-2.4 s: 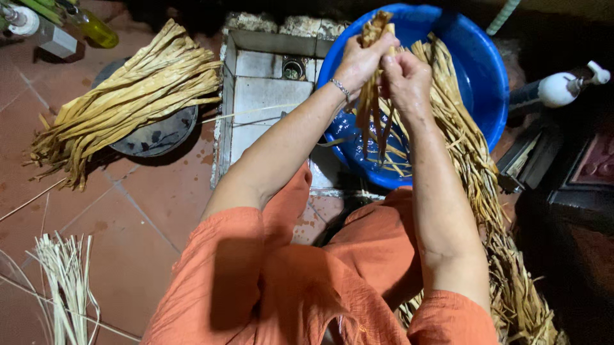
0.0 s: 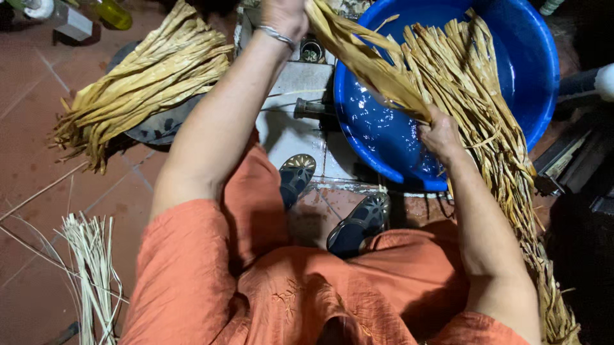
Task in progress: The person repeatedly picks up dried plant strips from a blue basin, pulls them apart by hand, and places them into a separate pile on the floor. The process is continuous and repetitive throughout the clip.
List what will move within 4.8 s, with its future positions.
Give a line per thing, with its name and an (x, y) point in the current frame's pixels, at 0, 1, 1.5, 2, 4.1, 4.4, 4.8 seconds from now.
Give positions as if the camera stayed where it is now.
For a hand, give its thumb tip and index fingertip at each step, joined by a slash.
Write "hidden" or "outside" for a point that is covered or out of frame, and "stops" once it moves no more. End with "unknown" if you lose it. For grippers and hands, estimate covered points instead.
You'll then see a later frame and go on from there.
bunch of dried tan plant strips: (366, 65) (378, 131) (390, 57) (389, 30) hidden (137, 72) (136, 83)
right hand: (421, 126)/(421, 104) (410, 164)/(414, 149) (421, 102)/(450, 95) (385, 87)/(386, 72) (388, 124)/(395, 120) (392, 132)/(398, 127) (396, 114)/(403, 108)

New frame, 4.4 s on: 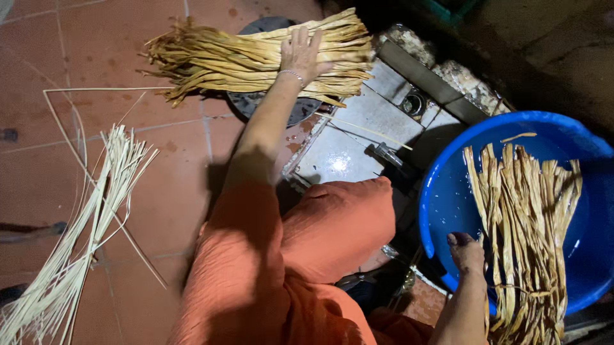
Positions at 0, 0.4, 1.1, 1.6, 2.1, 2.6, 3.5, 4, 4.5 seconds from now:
bunch of dried tan plant strips: hidden hidden (472, 192) (503, 188) (576, 209) (551, 188) (411, 129) (429, 188) (440, 174)
left hand: (334, 68)/(320, 27) (326, 58)/(308, 31) (443, 154)/(441, 144) (519, 172)/(502, 150) (594, 183)/(577, 168) (585, 168)/(571, 185) (435, 51)/(426, 61) unknown
right hand: (446, 231)/(452, 228) (459, 219)/(468, 217) (468, 204)/(473, 199) (500, 215)/(503, 208) (577, 218)/(567, 209) (554, 192)/(535, 188) (418, 183)/(420, 175) (435, 222)/(439, 225) (483, 287)/(484, 281)

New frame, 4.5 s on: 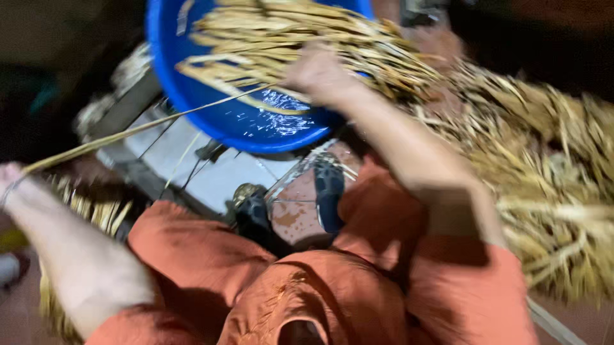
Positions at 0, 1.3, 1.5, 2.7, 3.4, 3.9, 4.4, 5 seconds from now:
bunch of dried tan plant strips: (144, 127) (187, 118) (193, 122) (127, 119) (111, 140) (137, 142) (148, 122) (161, 111)
right hand: (296, 84)/(286, 84) (201, 62)/(198, 52) (186, 49)/(174, 31) (134, 129)/(154, 127) (184, 148)/(206, 144) (249, 118)/(264, 113) (260, 81)/(264, 71) (261, 88)/(251, 82)

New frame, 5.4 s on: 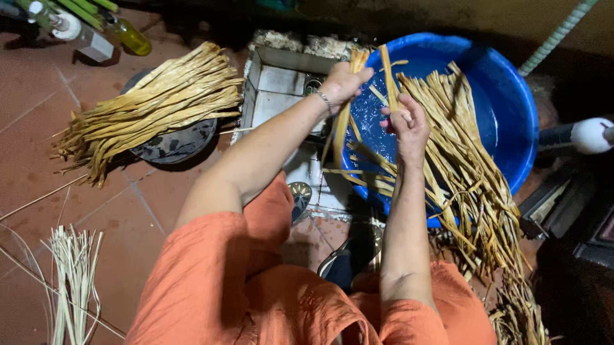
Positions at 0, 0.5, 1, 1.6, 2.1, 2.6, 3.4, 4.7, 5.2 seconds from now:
bunch of dried tan plant strips: (343, 120) (365, 122) (342, 93) (305, 95) (283, 99) (302, 110) (354, 123) (306, 105) hidden
left hand: (374, 67)/(372, 76) (404, 71)/(410, 79) (336, 29)/(341, 36) (230, 10)/(241, 22) unknown
right hand: (393, 111)/(401, 96) (398, 87)/(386, 101) (335, 95)/(340, 106) (315, 154)/(325, 163) (353, 170)/(353, 178) (376, 151)/(376, 146) (382, 93)/(381, 95) (344, 166)/(348, 171) (375, 178)/(374, 182)

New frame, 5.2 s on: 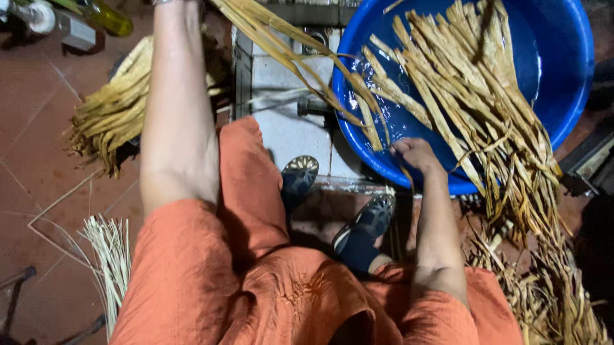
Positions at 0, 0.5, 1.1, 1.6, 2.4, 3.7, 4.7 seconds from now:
bunch of dried tan plant strips: hidden hidden (335, 71) (393, 22) (390, 15) (402, 30) (380, 88)
right hand: (388, 137)/(388, 142) (368, 130)/(379, 122) (425, 48)/(426, 41) (432, 29)/(434, 10) (453, 40)/(450, 41) (462, 39)/(463, 53) (441, 40)/(447, 47)

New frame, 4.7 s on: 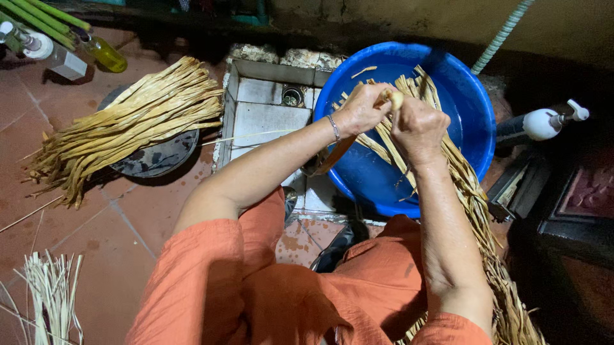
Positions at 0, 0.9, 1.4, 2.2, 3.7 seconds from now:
bunch of dried tan plant strips: (355, 132) (337, 75) (317, 116) (352, 105) (337, 101)
left hand: (391, 103)/(396, 96) (336, 58)/(347, 45) (359, 76)/(358, 81) (372, 49)/(378, 52) (329, 41)/(330, 48)
right hand: (397, 102)/(401, 106) (422, 119)/(419, 120) (426, 104)/(427, 104) (388, 122)/(390, 103) (330, 92)/(336, 103)

